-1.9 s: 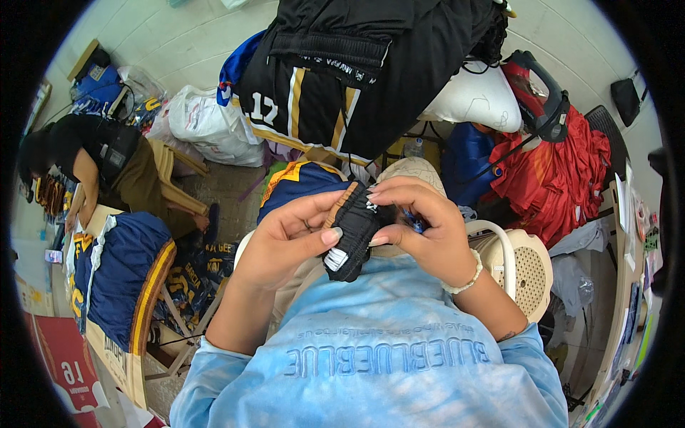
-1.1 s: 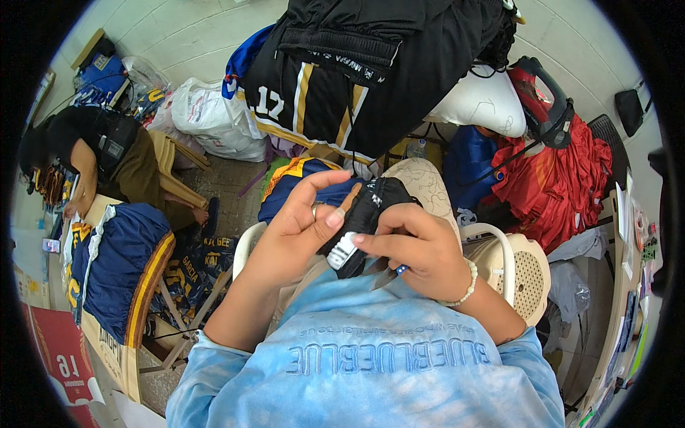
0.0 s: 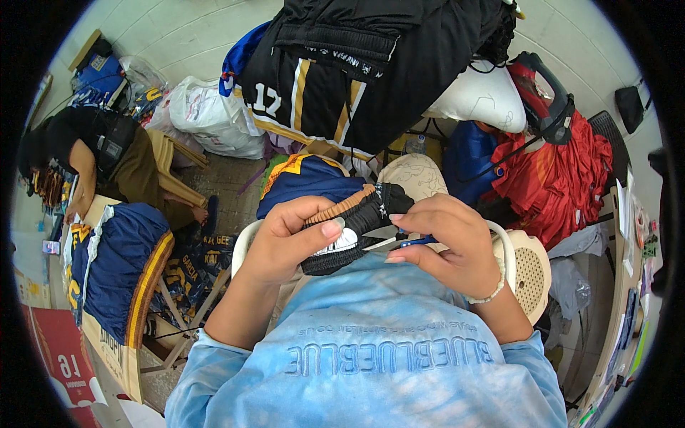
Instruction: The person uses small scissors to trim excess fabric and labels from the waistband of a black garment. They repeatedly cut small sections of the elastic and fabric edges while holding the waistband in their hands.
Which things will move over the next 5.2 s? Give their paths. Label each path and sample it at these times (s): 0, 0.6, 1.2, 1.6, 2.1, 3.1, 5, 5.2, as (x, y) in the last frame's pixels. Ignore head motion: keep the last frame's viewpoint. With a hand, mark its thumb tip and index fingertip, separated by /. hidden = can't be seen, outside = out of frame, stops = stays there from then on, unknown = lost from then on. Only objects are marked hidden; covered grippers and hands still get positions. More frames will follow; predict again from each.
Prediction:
navy shorts with black and tan waistband: (353, 216) (354, 216) (355, 215) (360, 218) (358, 215) (355, 215) (382, 217) (377, 213)
blue and red thread snips: (407, 241) (401, 242) (408, 265) (426, 263) (407, 236) (406, 235) (532, 171) (523, 170)
left hand: (334, 224)/(346, 221) (333, 230)/(346, 227) (341, 226)/(353, 226) (339, 211)/(355, 216) (331, 211)/(347, 216) (332, 212)/(351, 215) (314, 231)/(316, 224) (313, 222)/(315, 220)
right hand: (395, 262)/(401, 224) (390, 262)/(394, 223) (390, 262)/(374, 231) (397, 249)/(393, 219) (391, 260)/(399, 222) (386, 257)/(391, 218) (521, 162)/(503, 173) (503, 163)/(491, 169)

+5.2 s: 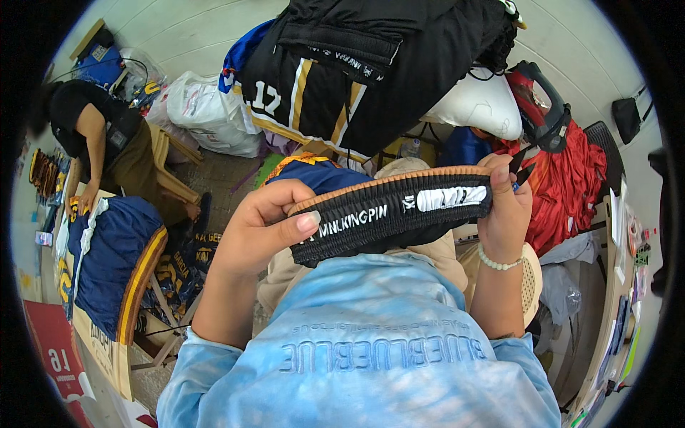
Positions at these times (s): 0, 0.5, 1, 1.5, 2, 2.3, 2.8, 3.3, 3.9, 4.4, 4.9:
navy shorts with black and tan waistband: (375, 214) (370, 222) (370, 222) (361, 229) (356, 222) (352, 224) (345, 227) (356, 227) stops
blue and red thread snips: (518, 177) (493, 191) (487, 192) (420, 226) (441, 209) (424, 213) (407, 246) (426, 226) (405, 241) (407, 243) (424, 238)
left hand: (312, 221)/(313, 219) (310, 218)/(315, 222) (313, 221)/(320, 224) (357, 250)/(347, 239) (335, 241)/(329, 225) (345, 241)/(325, 218) (354, 247)/(342, 208) (347, 231)/(344, 194) (343, 226)/(348, 196) (342, 229)/(344, 195) (336, 212)/(338, 188)
right hand: (499, 169)/(487, 175) (468, 188)/(463, 195) (453, 189)/(454, 192) (380, 233)/(387, 221) (406, 213)/(415, 201) (395, 239)/(416, 197) (376, 244)/(364, 225) (401, 250)/(414, 191) (389, 262)/(401, 229) (390, 262)/(402, 234) (405, 260)/(416, 225)

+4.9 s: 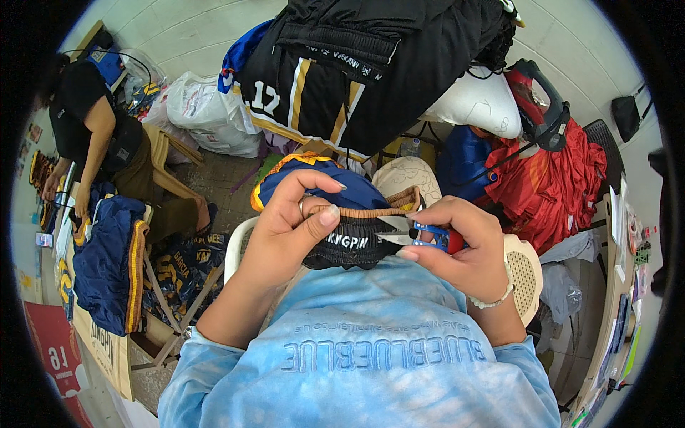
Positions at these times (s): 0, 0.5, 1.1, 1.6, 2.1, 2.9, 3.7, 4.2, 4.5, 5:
blue and red thread snips: (423, 235) (407, 240) (383, 251) (384, 253) (390, 252) (377, 255) (396, 248) (389, 274) (420, 233) (396, 255)
left hand: (335, 210)/(336, 186) (327, 197)/(325, 185) (332, 201)/(333, 195) (335, 201)/(338, 195) (331, 198)/(335, 191) (338, 204)/(343, 194) (333, 197)/(340, 187) (343, 212)/(346, 188) (337, 205)/(339, 181) (337, 206)/(337, 180)
right hand: (405, 258)/(414, 223) (383, 263)/(394, 229) (370, 273)/(371, 237) (372, 272)/(380, 244) (375, 274)/(382, 242) (372, 273)/(378, 248) (374, 273)/(382, 234) (369, 266)/(359, 254) (397, 254)/(396, 228) (378, 272)/(388, 243)

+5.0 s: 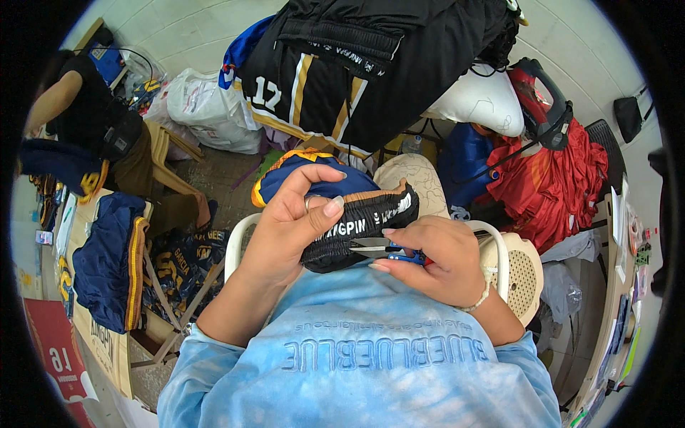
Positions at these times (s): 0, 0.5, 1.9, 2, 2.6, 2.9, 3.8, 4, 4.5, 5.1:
blue and red thread snips: (398, 253) (402, 251) (408, 252) (416, 245) (409, 242) (411, 244) (434, 204) (432, 211) (427, 230) (400, 293)
left hand: (339, 202)/(339, 176) (335, 200)/(338, 175) (340, 207)/(335, 176) (341, 206)/(336, 175) (349, 227)/(321, 159) (350, 232)/(320, 162) (358, 242)/(331, 163) (376, 263)/(354, 174) (353, 222)/(349, 180) (330, 245)/(317, 251)
right hand: (380, 270)/(391, 240) (382, 266)/(394, 237) (390, 264)/(401, 238) (398, 260)/(410, 232) (387, 256)/(405, 228) (388, 254)/(408, 231) (414, 221)/(421, 187) (397, 224)/(387, 186) (388, 239)/(394, 224) (381, 271)/(385, 253)

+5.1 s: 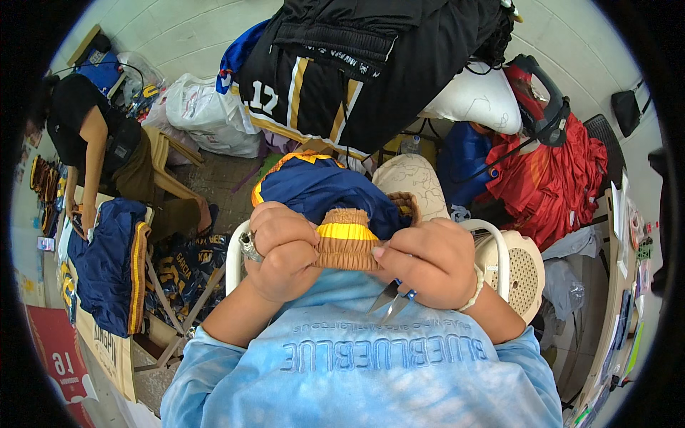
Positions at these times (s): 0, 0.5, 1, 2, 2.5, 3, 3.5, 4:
blue and red thread snips: (398, 293) (407, 238) (402, 242) (386, 238) (396, 243) (403, 248) (401, 247) (413, 238)
left hand: (328, 246)/(314, 253) (343, 256)/(341, 268) (346, 258)/(341, 273) (350, 260)/(344, 275) (349, 264)/(347, 278) (349, 260)/(343, 276) (349, 260)/(339, 276) (338, 243)/(327, 237)
right hand: (379, 272)/(381, 253) (385, 256)/(400, 225) (385, 254)/(397, 230) (388, 251)/(398, 234) (388, 256)/(401, 237) (385, 264)/(401, 236) (387, 263)/(401, 238) (376, 276)/(390, 221)

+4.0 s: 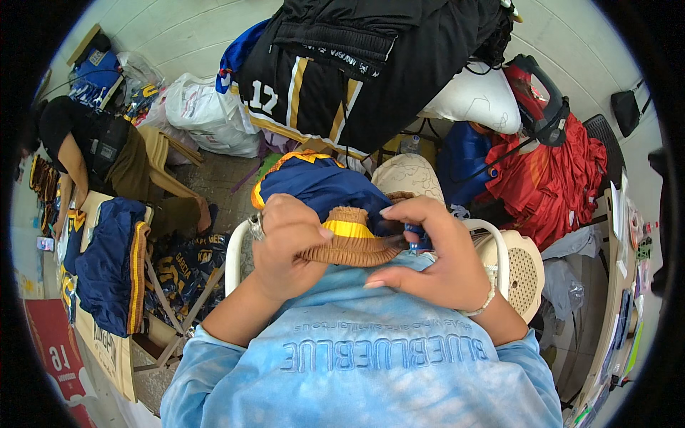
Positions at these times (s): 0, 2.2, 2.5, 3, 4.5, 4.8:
navy shorts with black and tan waistband: (346, 219) (347, 223) (336, 220) (346, 233) (335, 224) (340, 240)
blue and red thread snips: (413, 238) (477, 188) (433, 195) (426, 209) (430, 198) (389, 237)
left hand: (338, 243)/(327, 236) (252, 173)/(275, 193) (286, 184)/(312, 209) (333, 219)/(333, 238) (309, 189)/(331, 211) (348, 221)/(350, 226)
right hand: (376, 275)/(390, 220) (449, 181)/(448, 174) (407, 198)/(415, 187) (389, 213)/(395, 205) (393, 204)/(392, 190) (358, 248)/(361, 220)

